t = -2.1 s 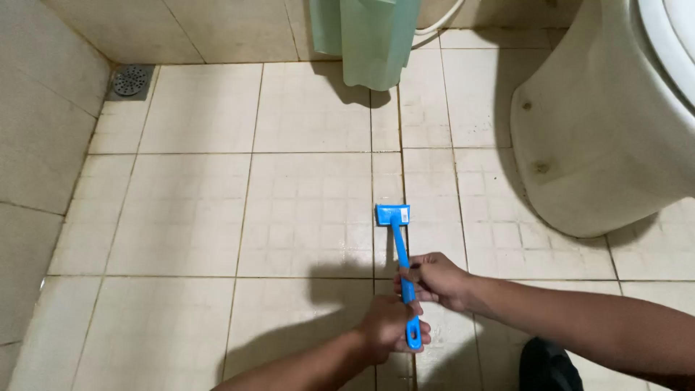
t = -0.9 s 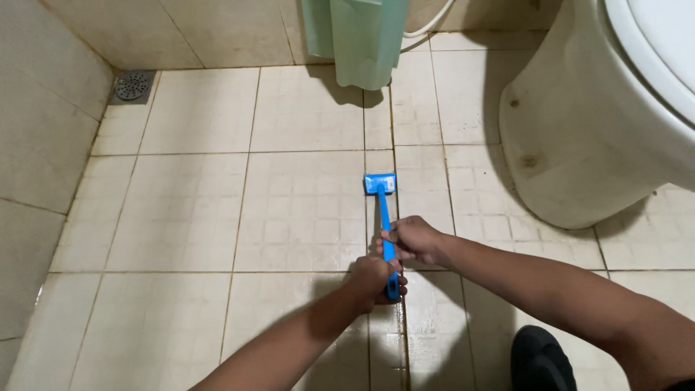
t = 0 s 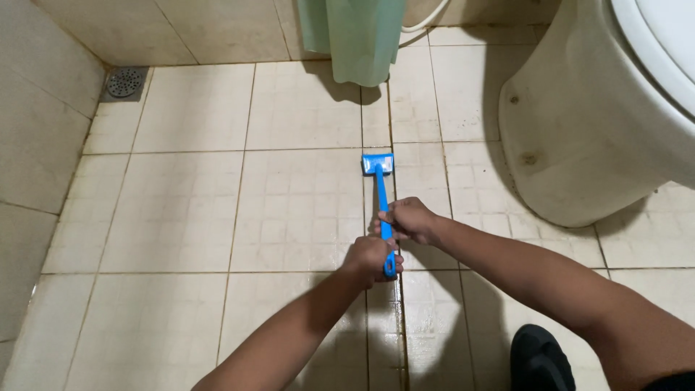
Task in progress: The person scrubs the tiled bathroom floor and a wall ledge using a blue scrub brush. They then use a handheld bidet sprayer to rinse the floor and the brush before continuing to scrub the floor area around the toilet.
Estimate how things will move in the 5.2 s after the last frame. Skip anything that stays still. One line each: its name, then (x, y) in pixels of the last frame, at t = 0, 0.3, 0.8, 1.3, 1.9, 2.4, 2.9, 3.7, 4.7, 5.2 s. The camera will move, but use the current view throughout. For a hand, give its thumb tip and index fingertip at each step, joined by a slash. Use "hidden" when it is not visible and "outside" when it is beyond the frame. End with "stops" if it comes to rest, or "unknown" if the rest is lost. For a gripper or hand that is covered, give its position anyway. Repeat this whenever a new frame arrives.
blue scrub brush: (383, 204) (389, 245) (387, 185) (397, 254) (387, 193) (402, 258) (392, 183) (394, 204) (394, 203) (396, 224)
left hand: (391, 241)/(397, 247) (399, 290)/(402, 296) (393, 218)/(399, 227) (411, 303)/(414, 309) (395, 228)/(399, 236) (418, 309)/(420, 316) (401, 218)/(405, 227) (402, 240)/(405, 248) (406, 245)/(407, 254) (407, 270)/(408, 278)
right hand: (382, 212)/(379, 217) (388, 255)/(384, 263) (385, 191)/(381, 197) (398, 265)/(393, 272) (384, 201)/(381, 208) (404, 274)/(400, 279) (390, 193)/(387, 198) (393, 212)/(388, 219) (391, 207)/(388, 216) (396, 228)/(391, 237)

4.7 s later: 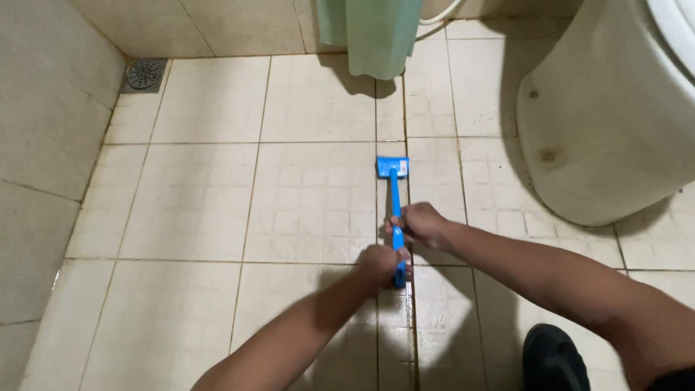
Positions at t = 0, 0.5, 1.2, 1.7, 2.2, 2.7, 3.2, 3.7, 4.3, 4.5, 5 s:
blue scrub brush: (396, 210) (397, 232) (391, 188) (386, 225) (384, 183) (371, 150) (355, 19) outside outside outside outside
left hand: (406, 253)/(406, 262) (405, 279)/(405, 287) (400, 227)/(403, 236) (393, 269)/(398, 274) (391, 220)/(393, 227) (388, 194)/(395, 198) unknown
right hand: (393, 214)/(390, 223) (396, 235)/(390, 245) (389, 195)/(385, 199) (384, 228)/(378, 236) (386, 185)/(375, 188) (374, 160)/(362, 160) (378, 76)/(360, 84) outside outside outside outside

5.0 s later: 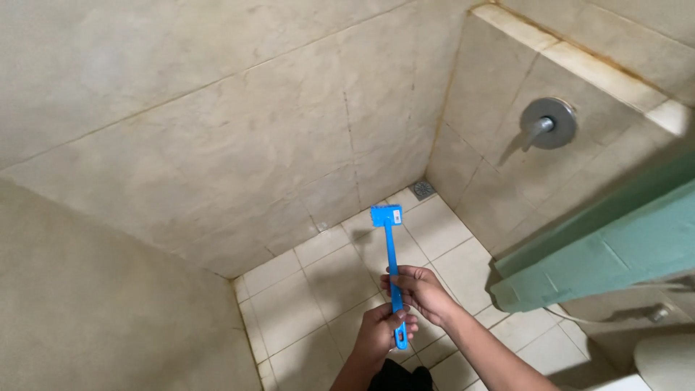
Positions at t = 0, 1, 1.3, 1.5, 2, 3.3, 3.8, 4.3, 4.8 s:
blue scrub brush: (392, 266) outside outside outside outside (380, 160) (406, 74) (421, 24) (412, 13)
left hand: (402, 310)/(410, 309) outside outside outside outside (375, 191)/(383, 172) (401, 144)/(415, 131) (423, 124)/(434, 113) (422, 121)/(433, 112)
right hand: (396, 277)/(386, 275) outside outside outside outside (407, 211)/(398, 211) (428, 155)/(421, 157) (463, 134)/(466, 112) (470, 135)/(475, 113)

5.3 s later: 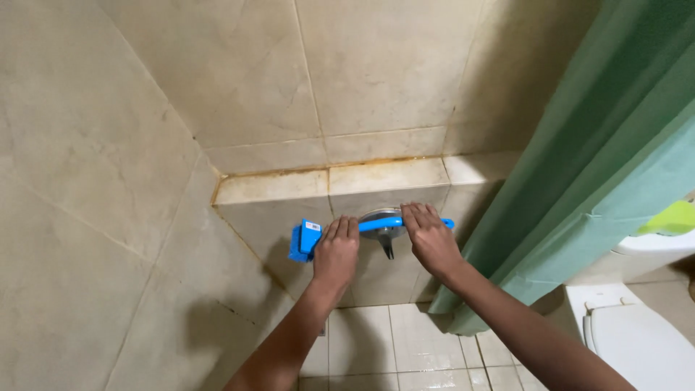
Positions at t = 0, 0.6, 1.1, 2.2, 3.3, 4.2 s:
blue scrub brush: (370, 225) (374, 188) (376, 185) (693, 180) stops
left hand: (348, 237)/(351, 217) (352, 198)/(353, 187) (353, 196)/(356, 183) (375, 203)/(367, 176) (544, 342)/(549, 302) outside
right hand: (419, 228)/(405, 204) (415, 202)/(401, 183) (411, 201)/(400, 182) (395, 200)/(409, 176) (567, 360)/(606, 344) outside

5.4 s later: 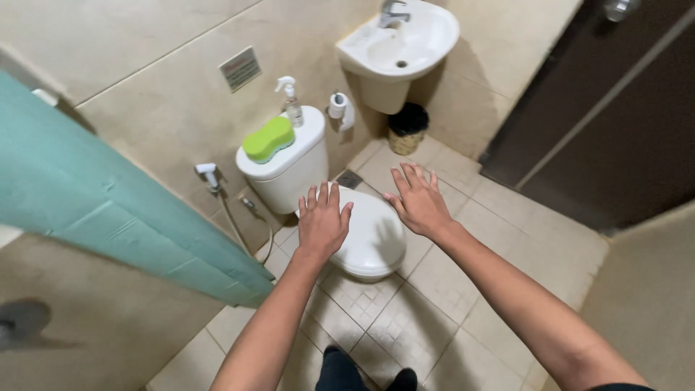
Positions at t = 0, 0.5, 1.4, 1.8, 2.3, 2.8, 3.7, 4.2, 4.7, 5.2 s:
left hand: (350, 206)/(333, 183) (334, 177)/(314, 159) (287, 187)/(259, 180) (268, 197)/(241, 189) (261, 193)/(237, 185) (254, 192)/(231, 186) (235, 204)/(220, 199) (220, 197)/(201, 191) (233, 192)/(209, 186) (229, 202)/(214, 196)
right hand: (387, 197)/(396, 170) (366, 168)/(369, 143) (310, 159)/(300, 138) (288, 170)/(280, 149) (285, 174)/(282, 153) (273, 175)/(270, 156) (232, 192)/(235, 176) (207, 186)/(216, 174) (207, 182)/(217, 176) (210, 189)/(220, 185)

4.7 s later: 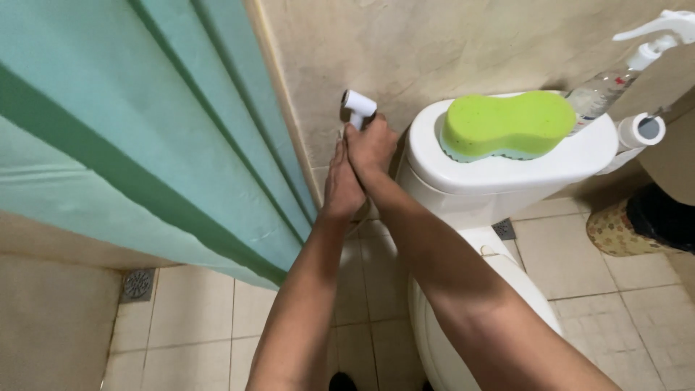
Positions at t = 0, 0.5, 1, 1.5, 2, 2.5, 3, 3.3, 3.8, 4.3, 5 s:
white handheld bidet sprayer: (357, 111) (357, 131) (409, 170) (594, 246) hidden hidden hidden hidden hidden hidden hidden
left hand: (372, 162)/(348, 130) (357, 173)/(344, 150) (375, 220)/(369, 213) (407, 249)/(407, 243) (432, 280)/(426, 256) (425, 302)/(423, 288) (437, 319)/(433, 293) (446, 341)/(447, 313) (442, 369)/(448, 342) outside/(481, 389) outside
right hand: (348, 125)/(367, 124) (345, 140)/(362, 142) (373, 180)/(396, 183) (405, 193)/(429, 174) (440, 220)/(432, 200) (508, 346)/(430, 261) (489, 348)/(427, 252) outside/(426, 283) outside/(435, 311) outside/(482, 377) unknown

